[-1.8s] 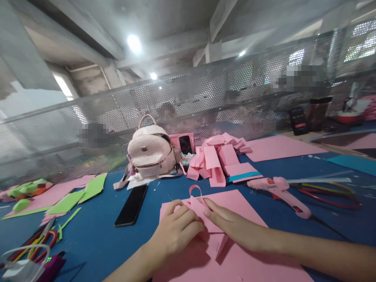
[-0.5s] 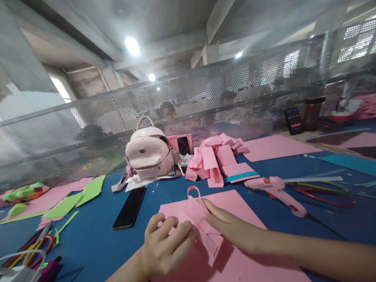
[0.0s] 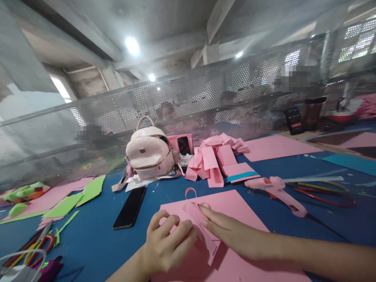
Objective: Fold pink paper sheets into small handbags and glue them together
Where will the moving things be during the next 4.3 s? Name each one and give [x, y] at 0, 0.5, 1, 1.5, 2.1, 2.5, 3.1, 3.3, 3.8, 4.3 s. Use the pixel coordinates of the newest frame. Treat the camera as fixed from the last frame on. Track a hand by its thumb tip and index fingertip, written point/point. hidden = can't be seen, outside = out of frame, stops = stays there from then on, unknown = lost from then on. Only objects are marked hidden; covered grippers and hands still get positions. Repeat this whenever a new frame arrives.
small pink paper handbag: [200, 226] [200, 216] [202, 220] [200, 222] [195, 211] [194, 212] [197, 213] [195, 212] [186, 179] [199, 144]
left hand: [190, 228]/[195, 231] [192, 225]/[194, 223] [195, 224]/[191, 227] [195, 224]/[196, 224] [191, 217]/[190, 202] [190, 216]/[191, 212] [189, 217]/[190, 212] [188, 217]/[187, 206] [190, 214]/[179, 192] [188, 211]/[183, 194]
right hand: [205, 221]/[193, 204] [205, 207]/[199, 192] [202, 211]/[193, 197] [201, 223]/[192, 201] [209, 221]/[194, 204] [210, 213]/[209, 209] [196, 208]/[200, 207] [185, 198]/[191, 203] [183, 156]/[184, 158] [201, 123]/[201, 124]

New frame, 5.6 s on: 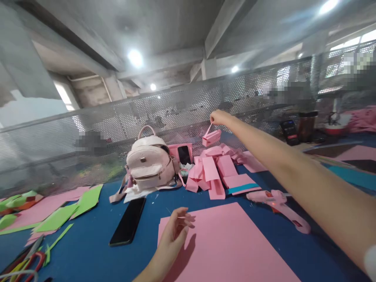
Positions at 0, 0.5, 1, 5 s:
small pink paper handbag: [211, 138] [211, 151] stops
pink paper sheet: [220, 244] [220, 244] [219, 257] [218, 249]
left hand: [188, 222]/[188, 211] [185, 221]/[188, 210] [167, 231]/[167, 224] [180, 233]/[184, 227]
right hand: [210, 125]/[210, 122] [202, 136]/[202, 133] [219, 237]/[210, 218] unknown

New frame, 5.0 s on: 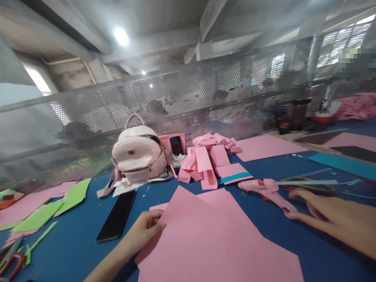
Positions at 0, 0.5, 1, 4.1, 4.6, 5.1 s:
pink paper sheet: [209, 241] [209, 242] [208, 244] [213, 239] [210, 241] [201, 242]
pink hot glue gun: [269, 191] [279, 179] [287, 170] [283, 172] stops

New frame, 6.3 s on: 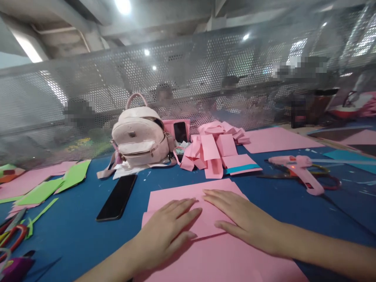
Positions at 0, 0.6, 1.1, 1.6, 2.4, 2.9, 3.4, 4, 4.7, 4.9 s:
pink paper sheet: [206, 239] [203, 233] [203, 251] [205, 262] stops
left hand: [193, 235]/[203, 212] [181, 228]/[198, 212] [183, 229]/[198, 214] [181, 223]/[197, 217] [183, 226]/[196, 225] [185, 229]/[197, 229] [184, 231]/[195, 227] [183, 233]/[194, 229] [183, 237]/[193, 231] [183, 238]/[193, 231]
right hand: [216, 223]/[203, 197] [220, 228]/[202, 206] [220, 234]/[204, 210] [221, 238]/[205, 215] [223, 229]/[206, 215] [223, 231]/[205, 217] stops

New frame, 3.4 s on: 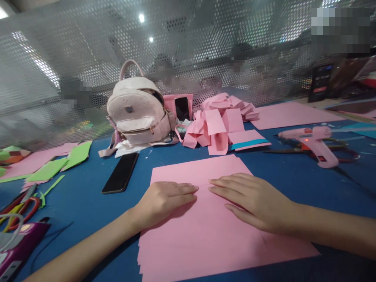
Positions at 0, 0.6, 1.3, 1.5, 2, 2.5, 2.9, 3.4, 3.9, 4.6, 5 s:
left hand: [188, 200]/[199, 197] [187, 202]/[198, 198] [187, 205]/[197, 200] [187, 206]/[197, 201] [187, 206]/[197, 201] [189, 207]/[197, 201] [188, 208]/[197, 202] [189, 207]/[196, 202] stops

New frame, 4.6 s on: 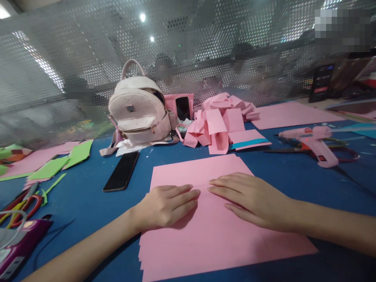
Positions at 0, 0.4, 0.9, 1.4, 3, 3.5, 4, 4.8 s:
pink paper sheet: [210, 227] [211, 227] [211, 227] [214, 226] [218, 204] [217, 201] [211, 183] [204, 187]
right hand: [227, 200]/[209, 190] [227, 202]/[210, 190] [226, 201]/[209, 190] [228, 195]/[207, 188] [218, 187]/[215, 184] [218, 184]/[216, 182] [224, 172]/[211, 168] [215, 184]/[200, 166]

